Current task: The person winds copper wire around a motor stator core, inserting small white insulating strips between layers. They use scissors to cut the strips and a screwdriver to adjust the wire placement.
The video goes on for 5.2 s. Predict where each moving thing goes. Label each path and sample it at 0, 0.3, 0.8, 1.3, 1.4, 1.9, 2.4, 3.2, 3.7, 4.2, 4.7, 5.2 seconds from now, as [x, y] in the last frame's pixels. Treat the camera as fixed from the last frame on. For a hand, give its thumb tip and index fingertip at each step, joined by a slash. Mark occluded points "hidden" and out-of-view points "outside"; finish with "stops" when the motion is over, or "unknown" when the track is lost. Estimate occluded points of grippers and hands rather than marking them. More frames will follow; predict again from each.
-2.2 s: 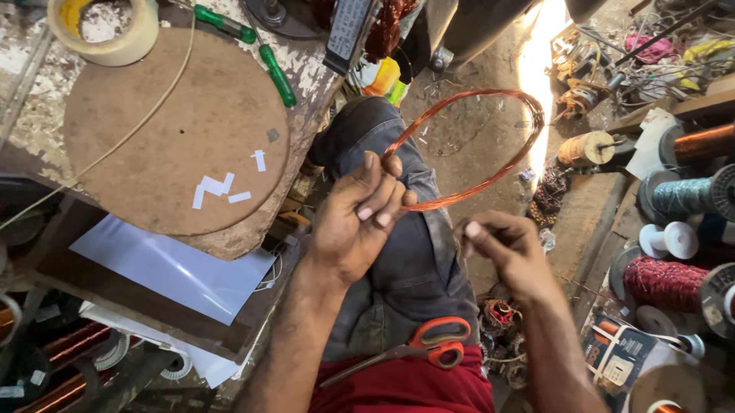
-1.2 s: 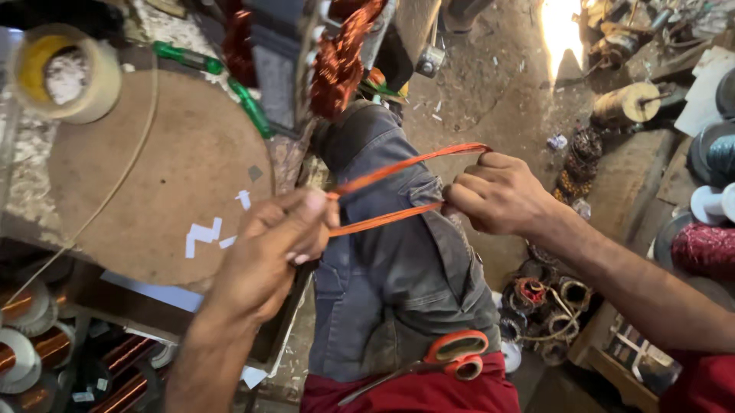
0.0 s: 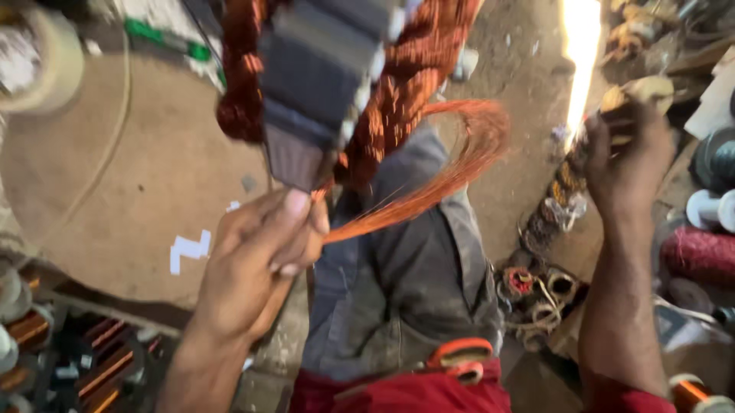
copper wire coil loop: [419, 172] [484, 172] [434, 198] [568, 156] [547, 90] [531, 73] [487, 98] stops
small white insulating strip: [191, 248] [191, 248] [191, 248] [191, 248] [191, 248] [191, 248] [206, 269] [232, 303] [297, 303] [316, 302] [332, 278] [368, 108]
left hand: [295, 202]/[322, 234] [345, 200]/[372, 233] [269, 229]/[282, 197] [300, 67]/[287, 26] [294, 67]/[273, 31] [291, 48]/[234, 46] [207, 77]/[198, 42] [199, 324]/[186, 312] [251, 343]/[247, 320] [278, 326]/[274, 329] [302, 285]/[298, 281] [270, 41]/outside
right hand: [588, 123]/[601, 109] [387, 273]/[382, 182] [411, 223]/[449, 182] [424, 114]/[470, 40] [423, 117]/[435, 87] [411, 127]/[410, 82] [402, 171]/[409, 134] [259, 327]/[245, 294] [303, 326]/[297, 301] [327, 316]/[322, 305] [357, 280]/[346, 274] [401, 128]/[412, 108]

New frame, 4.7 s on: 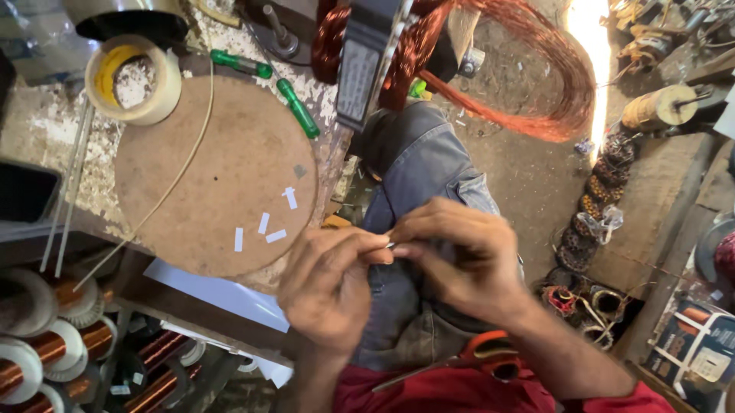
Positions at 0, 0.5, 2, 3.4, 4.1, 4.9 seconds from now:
copper wire coil loop: [523, 75] [523, 75] [499, 108] [465, 124] [441, 116] [483, 126]
small white insulating strip: [390, 244] [423, 84] hidden hidden hidden hidden
left hand: [368, 242]/[368, 232] [354, 42]/outside [380, 37]/[359, 29] [341, 34]/[336, 18] [359, 28]/[342, 24] [326, 42]/[313, 63]
right hand: [412, 244]/[404, 234] [450, 97]/[458, 80] [472, 78]/[500, 42] [496, 77]/[478, 49] [492, 92]/[488, 63] [541, 190]/[541, 191]

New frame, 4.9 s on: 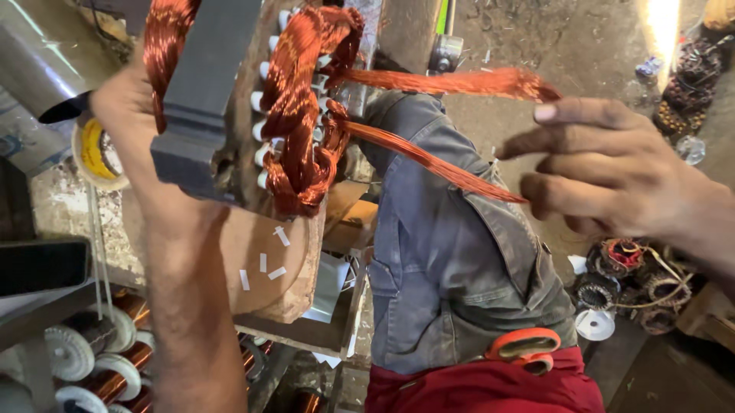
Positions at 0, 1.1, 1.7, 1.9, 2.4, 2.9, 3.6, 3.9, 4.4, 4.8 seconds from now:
copper wire coil loop: [442, 126] [443, 107] hidden hidden hidden hidden hidden hidden hidden hidden
large white insulation sheet: [326, 293] [326, 293] [326, 293] [326, 293] [258, 278] outside [123, 364] [199, 329] [228, 302] [232, 298]
left hand: [226, 85]/[226, 106] [184, 127]/[131, 110] [182, 328]/[133, 313] [166, 363]/[162, 359] [300, 288]/[295, 289] outside [220, 327]/[185, 333] [281, 328]/[260, 338] [268, 311]/[248, 316] [299, 211]/[297, 208]
right hand: [526, 188]/[527, 188] [621, 299]/[611, 153] [360, 304]/[342, 244] [377, 284]/[353, 253] [381, 306]/[362, 287] [358, 314]/[342, 294] [369, 304]/[356, 280] [362, 306]/[346, 287] [370, 301]/[354, 280] [372, 296]/[358, 275]

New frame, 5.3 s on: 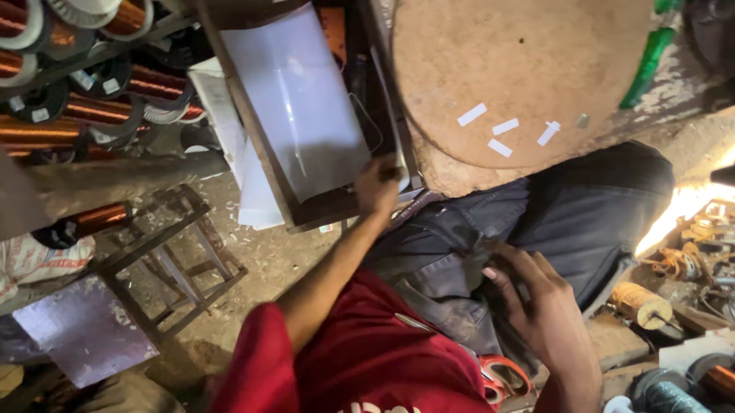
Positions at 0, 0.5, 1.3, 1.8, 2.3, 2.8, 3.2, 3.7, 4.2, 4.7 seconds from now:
orange-handled scissors: [478, 365] [478, 365] [486, 358] [489, 360] [499, 258] [485, 210] [502, 216] [482, 218] [494, 271] outside
long white insulation strip: [397, 143] [554, 107] [501, 65] [526, 50] [541, 54] [562, 65] [542, 46] stops
small white insulating strip: hidden hidden hidden hidden hidden hidden [483, 116] [496, 136] [486, 145] [658, 346]
small white insulation offcut: hidden hidden hidden hidden hidden hidden [499, 122] [511, 141] stops
left hand: [403, 168]/[394, 153] [488, 150]/[476, 113] [409, 116]/[394, 92] [449, 98]/[440, 62] [465, 107]/[458, 73] [474, 109]/[470, 70] [482, 126]/[483, 98] [489, 147]/[489, 119] [489, 150]/[490, 125] [637, 339]/[657, 326]
right hand: [493, 272]/[495, 243] [489, 287]/[493, 262] [502, 389]/[520, 365] [506, 389]/[503, 357] [491, 333]/[478, 287] [455, 266]/[469, 243] [462, 271]/[467, 248] [444, 266]/[457, 253] [491, 338]/[493, 319] [598, 362]/[614, 340]

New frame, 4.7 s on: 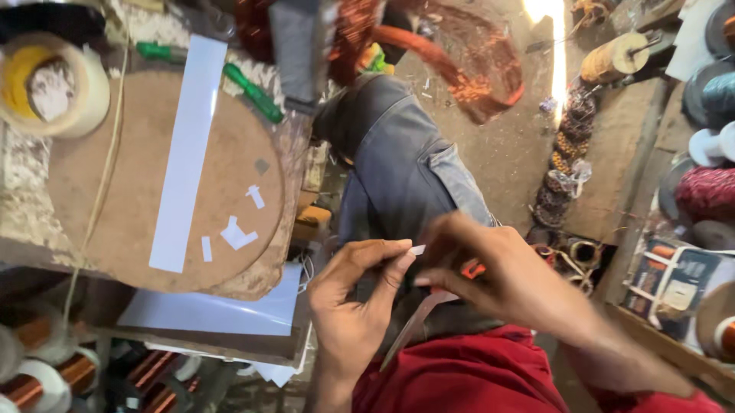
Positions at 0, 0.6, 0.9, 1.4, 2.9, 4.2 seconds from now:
copper wire coil loop: [457, 63] [457, 63] [457, 63] [457, 63] [457, 63] [443, 84]
small white insulating strip: [416, 250] [429, 256] [422, 231] [410, 216] hidden hidden
left hand: [403, 260]/[395, 245] [405, 256]/[411, 244] [404, 238]/[406, 230] [386, 219]/[383, 213] outside [345, 200]/[352, 186]
right hand: [434, 279]/[428, 251] [448, 262]/[447, 242] [445, 242]/[440, 228] [439, 214]/[437, 198] [392, 32]/outside [471, 165]/[481, 150]

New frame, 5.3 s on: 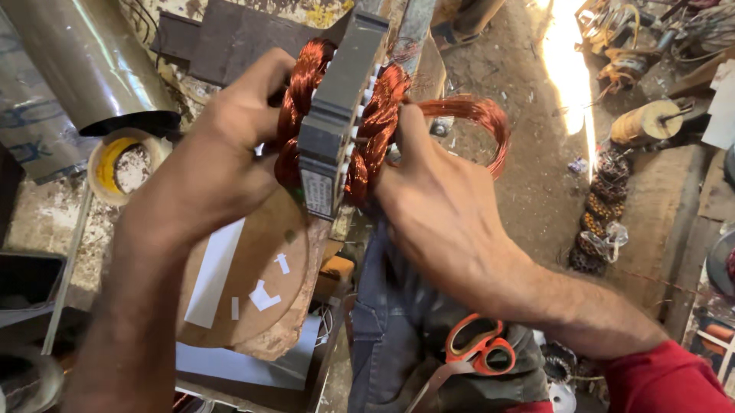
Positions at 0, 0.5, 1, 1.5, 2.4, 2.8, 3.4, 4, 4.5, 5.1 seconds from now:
copper wire coil loop: [465, 126] [441, 155] [450, 138] [456, 159] [435, 176] [435, 180] [434, 165] [478, 167] [468, 116] [434, 123]
left hand: [310, 146]/[324, 136] [303, 128]/[324, 109] [304, 138]/[318, 114] [332, 136]/[333, 114] [335, 101]/[316, 100] [359, 126]/[345, 94] [300, 144]/[276, 105] [375, 178]/[382, 153] [341, 130]/[352, 119] [338, 124]/[349, 94]
right hand: [401, 201]/[399, 182] [408, 183]/[412, 161] [413, 180]/[417, 151] [413, 142]/[426, 104] [435, 129]/[438, 107] [421, 117]/[442, 112] [425, 239]/[448, 218] [485, 228]/[481, 130] [433, 150]/[453, 117] [438, 160]/[438, 141]

